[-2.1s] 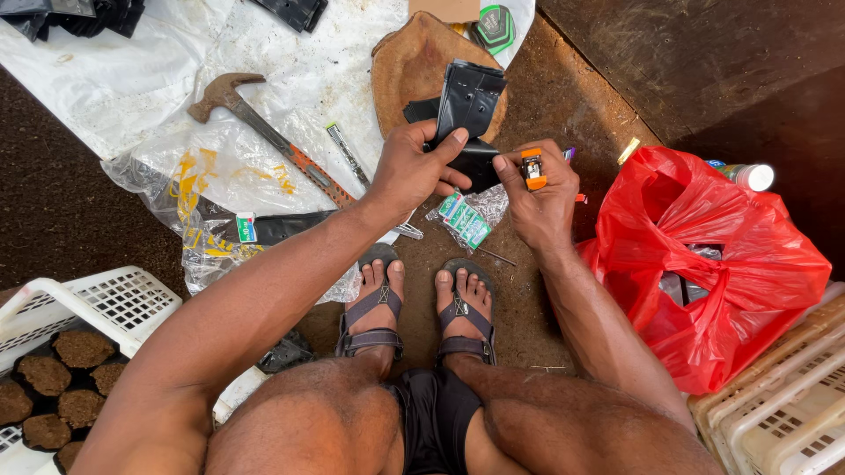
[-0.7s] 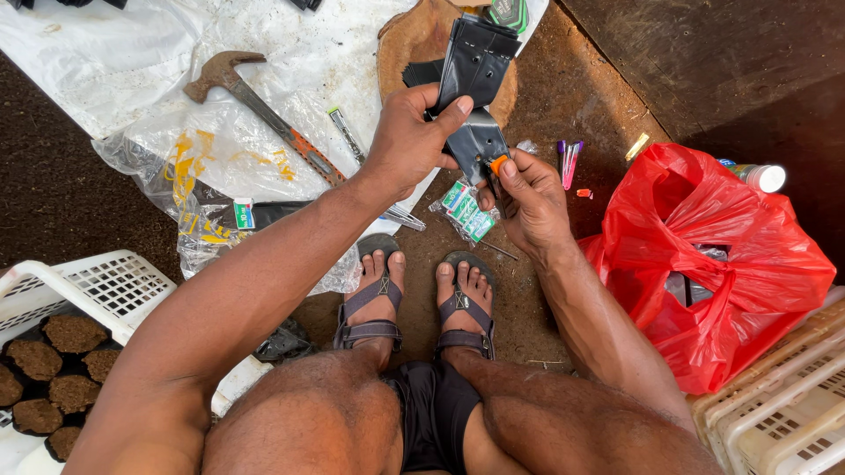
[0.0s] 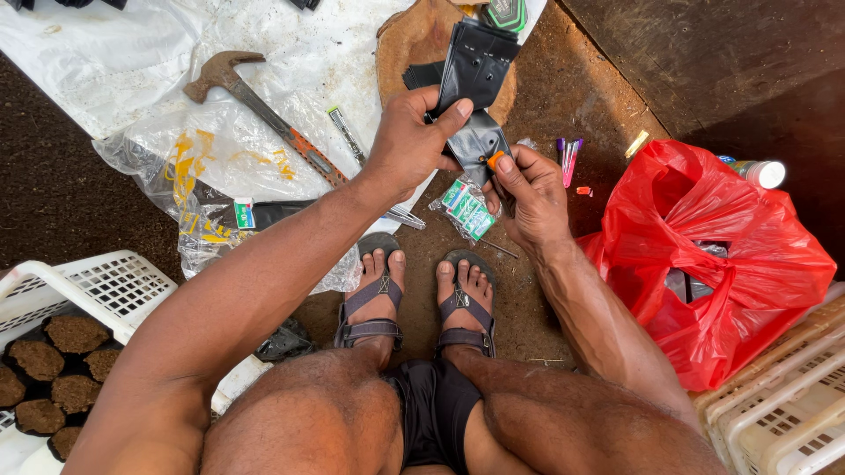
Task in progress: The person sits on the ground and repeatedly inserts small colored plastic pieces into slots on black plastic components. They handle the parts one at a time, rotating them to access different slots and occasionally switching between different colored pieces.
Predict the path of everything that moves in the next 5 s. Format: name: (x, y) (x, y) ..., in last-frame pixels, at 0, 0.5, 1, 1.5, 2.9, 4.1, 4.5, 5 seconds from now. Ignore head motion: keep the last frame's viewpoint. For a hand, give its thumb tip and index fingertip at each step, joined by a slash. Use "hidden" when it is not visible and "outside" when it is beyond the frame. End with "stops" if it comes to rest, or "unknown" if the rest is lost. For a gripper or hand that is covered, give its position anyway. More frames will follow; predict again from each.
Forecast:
small orange stapler: (495, 172) (515, 170) (512, 167) (498, 181) (550, 161) (492, 181) (491, 175) (490, 174)
left hand: (467, 105)/(476, 114) (466, 104)/(472, 112) (471, 107)/(476, 118) (467, 100)/(477, 106) (474, 122)/(482, 133) (458, 90)/(466, 100) (466, 98)/(471, 109) (466, 99)/(471, 112)
right hand: (502, 159)/(489, 163) (525, 154)/(499, 151) (519, 150)/(504, 152) (509, 164)/(491, 175) (492, 165)/(514, 148) (506, 168)/(485, 169) (505, 161)/(486, 163) (503, 160)/(485, 165)

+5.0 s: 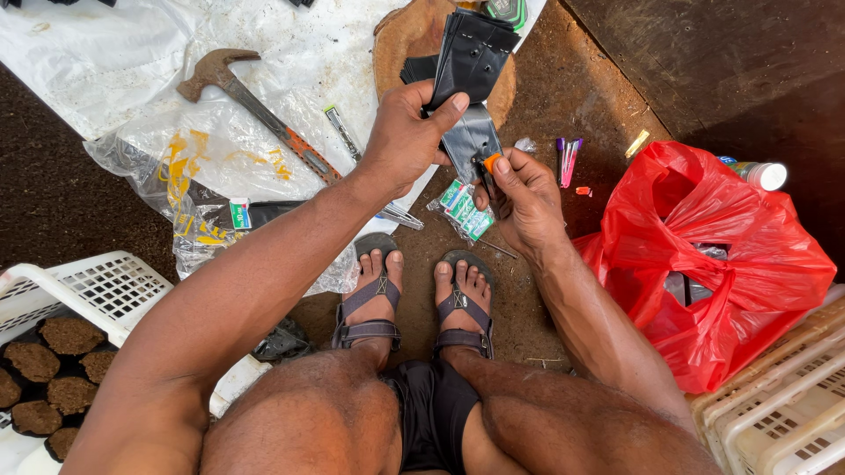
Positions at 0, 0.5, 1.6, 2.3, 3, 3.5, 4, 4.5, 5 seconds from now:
stack of black plastic seedling bags: (470, 87) (467, 86) (465, 82) (469, 83) (474, 104) (463, 102) (463, 98) (433, 67) (452, 80)
small orange stapler: (488, 174) (500, 175) (505, 174) (481, 173) (558, 145) (531, 154) (537, 147) (483, 175) (484, 169)
left hand: (464, 99)/(470, 112) (462, 100)/(469, 109) (459, 96)/(468, 101) (461, 98)/(469, 105) (467, 127)/(472, 135) (459, 111)/(467, 127) (455, 112)/(462, 127) (430, 77)/(440, 78) (448, 90)/(457, 97)
right hand: (502, 160)/(484, 165) (512, 160)/(490, 161) (520, 158)/(491, 152) (487, 164)/(474, 164) (511, 143)/(520, 117) (486, 161)/(498, 162) (506, 151)/(498, 164) (497, 166)/(475, 161) (494, 160)/(472, 155)

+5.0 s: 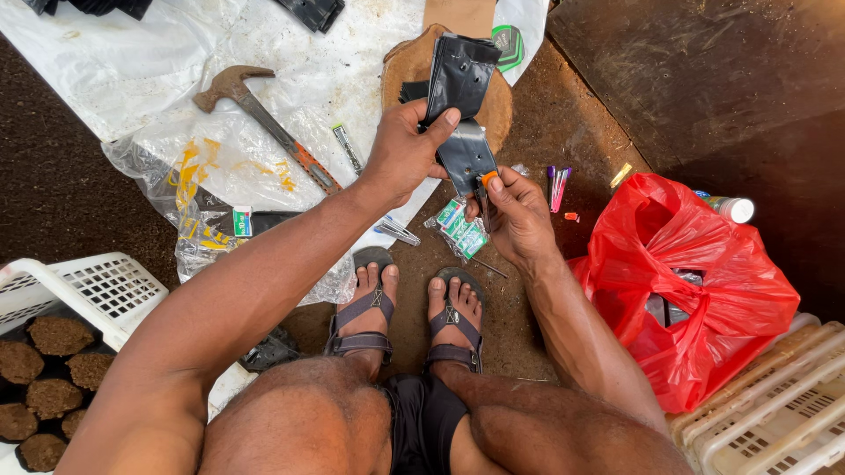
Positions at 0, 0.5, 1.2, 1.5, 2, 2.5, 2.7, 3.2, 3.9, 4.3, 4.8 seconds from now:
stack of black plastic seedling bags: (459, 106) (463, 109) (463, 107) (466, 108) (463, 102) (465, 106) (466, 107) (480, 130) (466, 123) (475, 124) (466, 114)
small orange stapler: (486, 189) (484, 191) (503, 189) (501, 184) (488, 196) (478, 191) (478, 198) (555, 169) (528, 183) (549, 177) (532, 187)
left hand: (456, 114)/(463, 122) (459, 119)/(466, 126) (456, 116)/(465, 123) (460, 118)/(467, 126) (458, 113)/(465, 118) (459, 116)/(468, 120) (459, 118)/(467, 124) (473, 153)/(478, 157) (464, 132)/(465, 152) (470, 136)/(472, 151) (462, 124)/(469, 132)
right hand: (496, 181)/(474, 176) (488, 182)/(478, 181) (509, 174)/(488, 169) (504, 170)/(495, 171) (496, 187)/(480, 186) (480, 185)/(471, 181) (485, 189)/(472, 186) (517, 165)/(517, 138) (487, 180)/(495, 190) (513, 166)/(511, 174) (494, 183)/(494, 183)

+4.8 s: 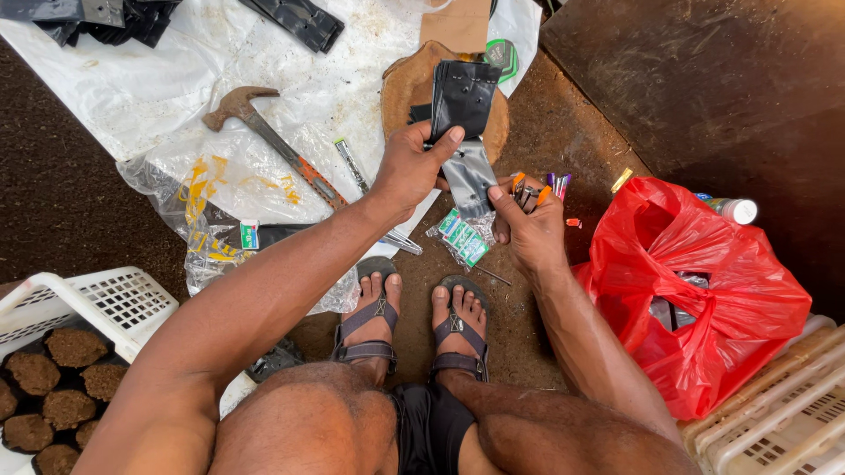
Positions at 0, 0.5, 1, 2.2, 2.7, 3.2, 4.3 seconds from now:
small orange stapler: (529, 193) (534, 191) (535, 196) (492, 203) (488, 199) (502, 199) (486, 207)
right hand: (493, 189)/(493, 190) (500, 188)/(497, 188) (502, 193)/(499, 191) (500, 196)/(482, 191) (492, 192)/(480, 195) (509, 191)/(490, 182) (493, 200)/(477, 199)

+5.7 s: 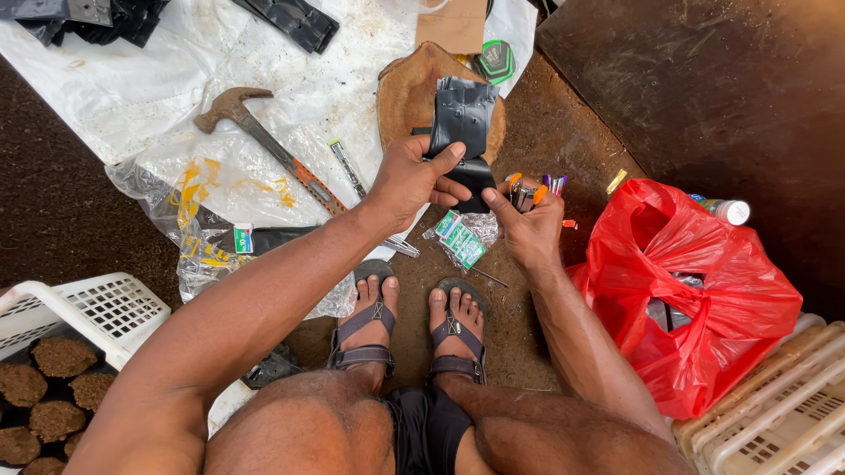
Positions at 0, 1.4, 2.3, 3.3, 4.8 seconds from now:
stack of black plastic seedling bags: (462, 137) (445, 110) (455, 114) (455, 121) (460, 122)
small orange stapler: (526, 193) (477, 210) (478, 195) (491, 197) (504, 199)
left hand: (459, 146)/(465, 156) (442, 116)/(452, 118) (453, 125)/(459, 129) (453, 128)/(459, 136) (458, 133)/(464, 140)
right hand: (485, 194)/(494, 198) (493, 201)/(470, 196) (490, 185)/(474, 186) (501, 185)/(484, 181) (479, 200)/(472, 189)

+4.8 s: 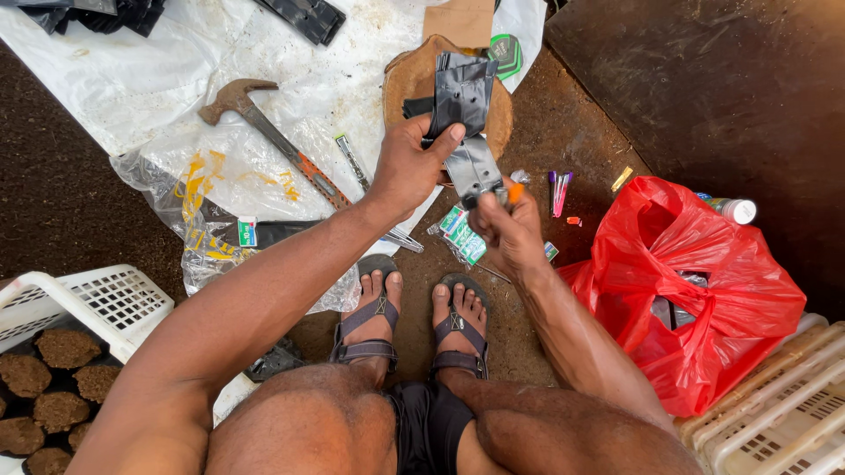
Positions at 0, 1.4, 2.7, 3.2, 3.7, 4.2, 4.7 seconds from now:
stack of black plastic seedling bags: (463, 119) (469, 135) (457, 116) stops
small orange stapler: (507, 197) (539, 180) (489, 198) (491, 199) (488, 190) (485, 188) (503, 190)
left hand: (461, 130)/(467, 137) (469, 143)/(472, 149) (457, 121)/(464, 121) stops
right hand: (482, 198)/(475, 186) (503, 170)/(510, 186) (500, 192)/(478, 182) (498, 196)/(482, 178) (496, 186)/(480, 181) (493, 185)/(484, 182) (509, 180)/(490, 171)

